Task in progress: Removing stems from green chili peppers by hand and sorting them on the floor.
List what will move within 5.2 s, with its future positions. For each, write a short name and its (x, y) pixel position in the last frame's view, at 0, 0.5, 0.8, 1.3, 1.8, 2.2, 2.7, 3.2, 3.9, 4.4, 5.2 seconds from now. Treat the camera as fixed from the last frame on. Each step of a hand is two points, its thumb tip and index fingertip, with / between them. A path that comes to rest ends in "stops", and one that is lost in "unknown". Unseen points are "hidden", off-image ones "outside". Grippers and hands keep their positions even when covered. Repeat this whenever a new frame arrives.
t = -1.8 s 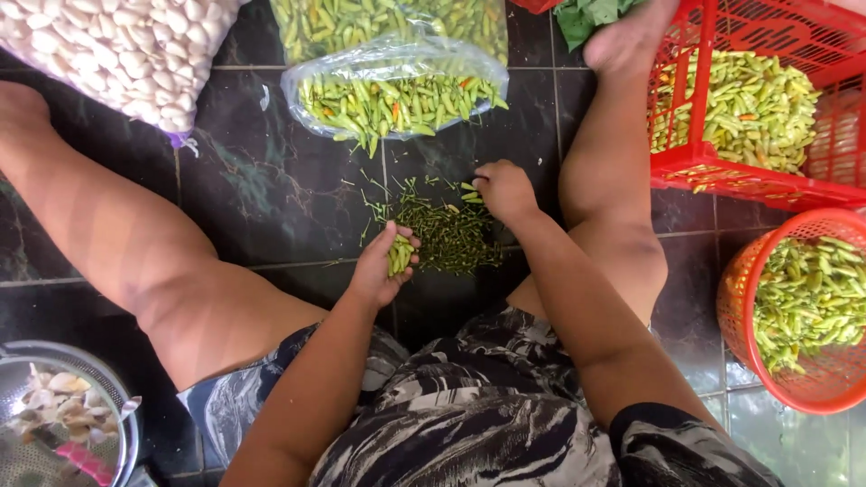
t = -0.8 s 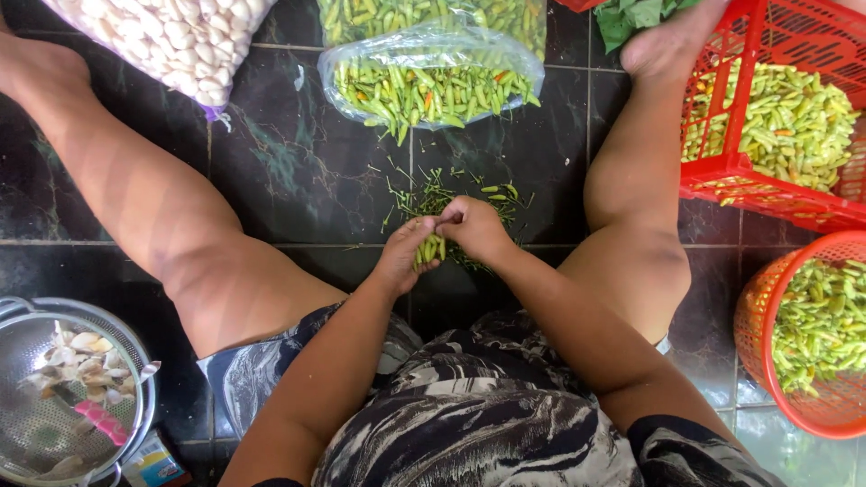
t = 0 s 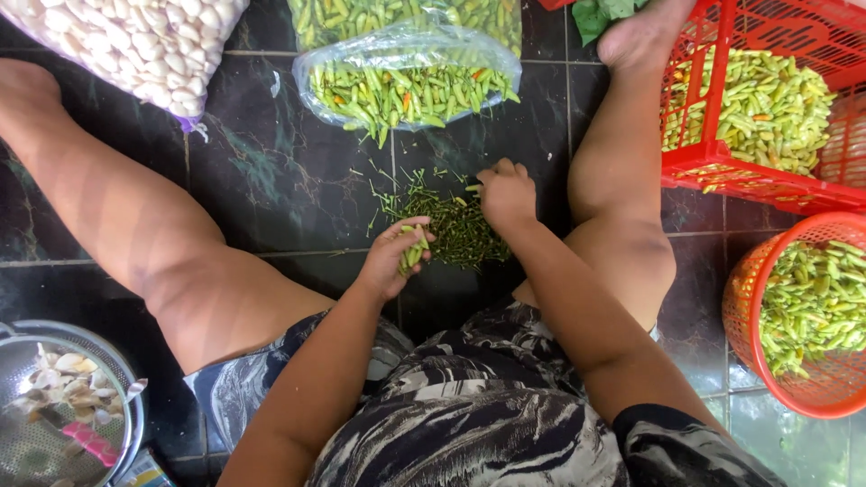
handful of green chilies: (411, 252) (414, 245) (408, 250) (413, 251) (417, 254) (414, 252) (405, 250) (410, 253) (400, 229) (497, 232) hidden
left hand: (419, 232)/(425, 219) (415, 219)/(417, 222) (408, 224)/(409, 230) (428, 234)/(426, 227) (432, 241)/(431, 237) (428, 235)/(427, 228) (411, 225)/(412, 227) (425, 238)/(422, 231) (402, 212)/(402, 210) (529, 238)/(533, 233) (479, 189)/(476, 164)
right hand: (476, 186)/(482, 178) (430, 223)/(430, 226) (439, 232)/(436, 234) (462, 204)/(461, 198) (464, 205)/(464, 203) (448, 219)/(456, 220) (456, 202)/(456, 199) (432, 223)/(432, 216) (426, 208)/(419, 215) (480, 199)/(472, 200) outside

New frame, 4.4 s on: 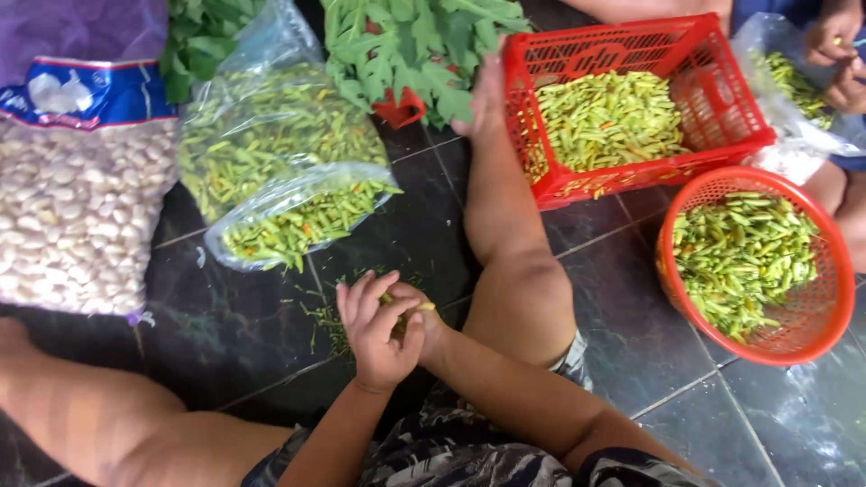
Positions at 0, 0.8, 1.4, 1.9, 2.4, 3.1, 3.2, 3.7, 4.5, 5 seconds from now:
clear plastic bag of green chilies: (277, 149) (277, 149) (277, 149) (277, 149) (277, 149) (277, 149) (277, 149) (256, 143) (270, 118) (271, 109)
left hand: (418, 310)/(420, 304) (369, 283)/(359, 265) (432, 395)/(433, 394) (426, 383)/(427, 380) (421, 379)/(422, 375) (293, 298)/(295, 297) (225, 278)/(228, 278) (161, 198)/(197, 223) (203, 192)/(252, 202) (139, 172)/(203, 168)
right hand: (388, 286)/(379, 290) (677, 23)/(669, 54) (480, 333)/(485, 308) (461, 340)/(464, 328) (436, 326)/(438, 326) (430, 175)/(428, 183) (407, 166)/(416, 170) (361, 101)/(384, 128) (349, 124)/(353, 149) (371, 93)/(345, 114)

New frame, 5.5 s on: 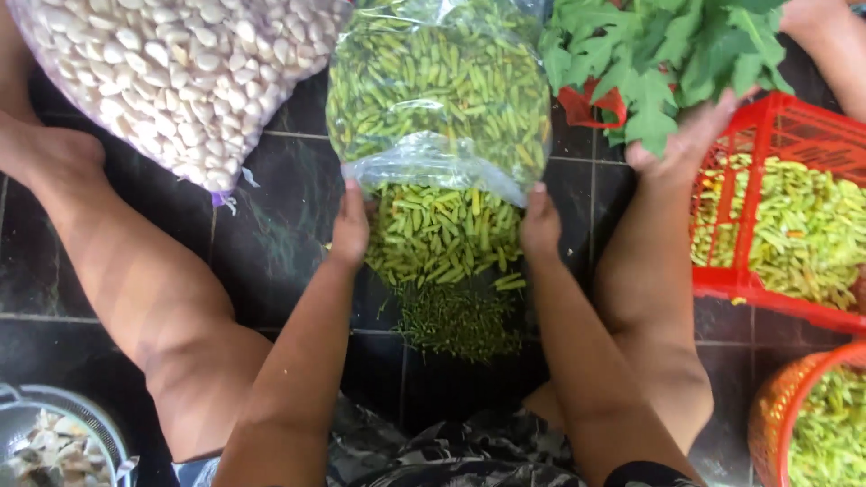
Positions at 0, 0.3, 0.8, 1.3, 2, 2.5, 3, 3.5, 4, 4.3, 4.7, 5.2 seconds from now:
clear plastic bag of green chilies: (438, 92) (446, 117) stops
handful of green chilies: hidden hidden hidden hidden hidden hidden hidden (409, 306) (454, 328) (439, 317) (450, 325) (420, 306)
left hand: (348, 188)/(365, 195) (372, 226)/(345, 213) (438, 342)/(426, 317) (428, 340)/(432, 341) (452, 348)/(457, 343) (434, 325)/(431, 341) (390, 305)/(398, 306) (415, 310)/(421, 307) (454, 335)/(459, 328) (445, 321)/(446, 316) (460, 328)/(457, 331) (438, 303)/(433, 300)
right hand: (644, 153)/(726, 89) (606, 151)/(652, 85) (458, 228)/(461, 240) (423, 294)/(422, 290) (295, 236)/(292, 234) (240, 244)/(233, 238) (345, 264)/(357, 246) (408, 298)/(411, 299) (473, 309)/(478, 317) (450, 242)/(452, 241) (461, 306)/(465, 315) (444, 285)/(451, 280)

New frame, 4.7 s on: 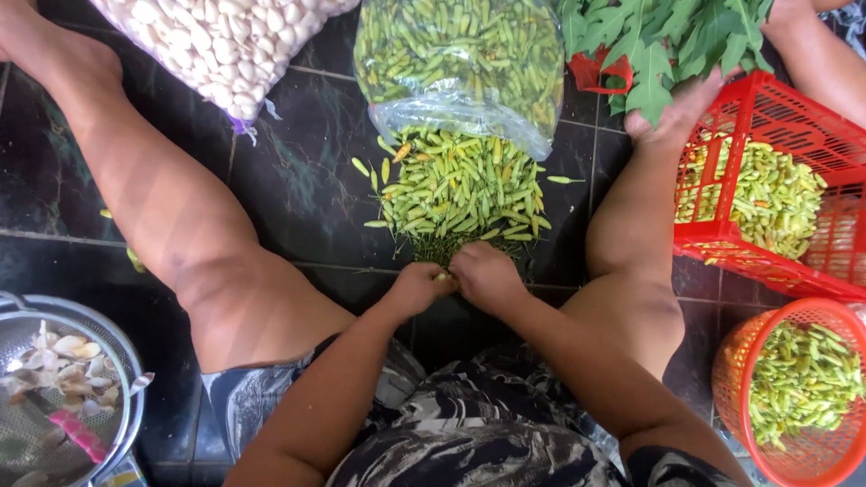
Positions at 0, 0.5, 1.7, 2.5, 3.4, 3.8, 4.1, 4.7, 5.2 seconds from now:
handful of green chilies: (441, 277) (413, 256) (431, 284) (432, 285) (425, 274) (436, 276) (438, 286) (449, 281) (441, 298)
left hand: (451, 280)/(447, 283) (433, 255)/(425, 251) (452, 270)/(449, 268) (441, 266)/(448, 268) (444, 271)/(445, 264) (455, 269)/(452, 268) (448, 266)/(448, 271) (466, 289)/(457, 277) (461, 283)/(457, 283)
right hand: (457, 259)/(460, 268) (440, 237)/(446, 232) (514, 217)/(519, 219) (495, 228)/(499, 229) (502, 244)/(499, 237) (465, 282)/(462, 279) (460, 291)/(456, 292) (464, 269)/(466, 272) (526, 258)/(531, 247)

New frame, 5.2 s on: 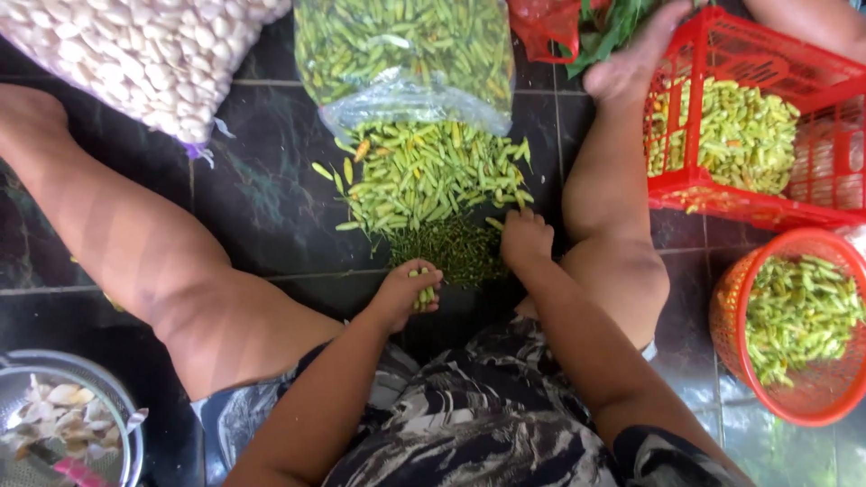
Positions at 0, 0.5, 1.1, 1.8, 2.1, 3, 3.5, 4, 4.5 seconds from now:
handful of green chilies: (424, 289) (412, 275) (379, 258) (398, 277) (398, 255) (392, 265) (409, 266) (411, 277) (414, 280)
left hand: (441, 271)/(438, 271) (409, 244)/(415, 254) (390, 243)/(383, 238) (407, 254)/(405, 248) (413, 256)/(409, 243) (393, 247)/(392, 234) (414, 244)/(412, 240) (419, 254)/(418, 253) (426, 266)/(424, 258)
right hand: (509, 234)/(513, 223) (430, 265)/(430, 269) (402, 190)/(406, 196) (404, 199)/(409, 189) (414, 235)/(417, 241) (413, 202)/(417, 202) (430, 255)/(433, 257) (429, 251)/(434, 256) (425, 261)/(427, 252)

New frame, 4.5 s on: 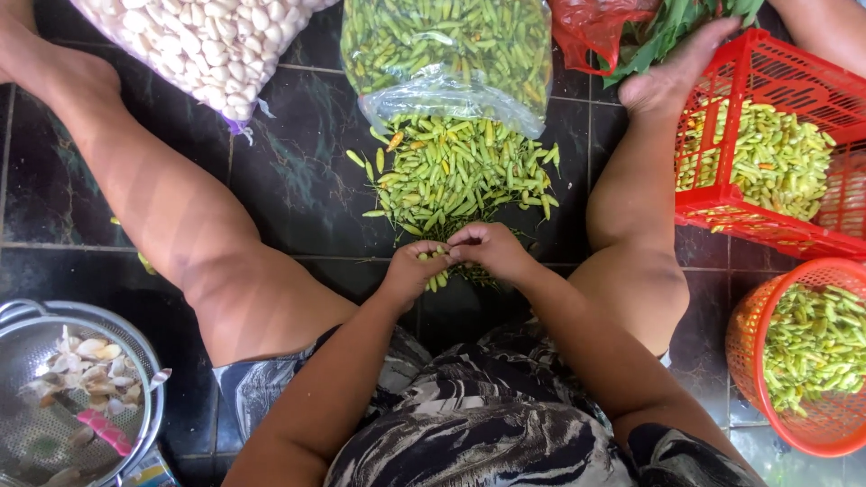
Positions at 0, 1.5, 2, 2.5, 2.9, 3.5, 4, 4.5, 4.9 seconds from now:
handful of green chilies: (436, 273) (520, 264) (809, 190) hidden hidden hidden hidden hidden hidden
small bunch of green chilies: hidden hidden hidden hidden hidden (443, 264) (421, 256) (427, 257) (412, 258)
left hand: (449, 260)/(447, 253) (551, 269)/(554, 240) (579, 248)/(581, 216) (389, 303)/(388, 275) (438, 270)/(431, 247) (445, 269)/(450, 257) (438, 255)/(436, 247) (429, 248)/(431, 242) (413, 251)/(417, 238)
right hand: (449, 254)/(451, 247) (517, 218)/(502, 226) outside/(812, 96) (535, 147)/(622, 75) (495, 173)/(494, 174) (462, 239)/(462, 239) (472, 216)/(475, 225) (446, 265)/(448, 272) (500, 175)/(509, 170)

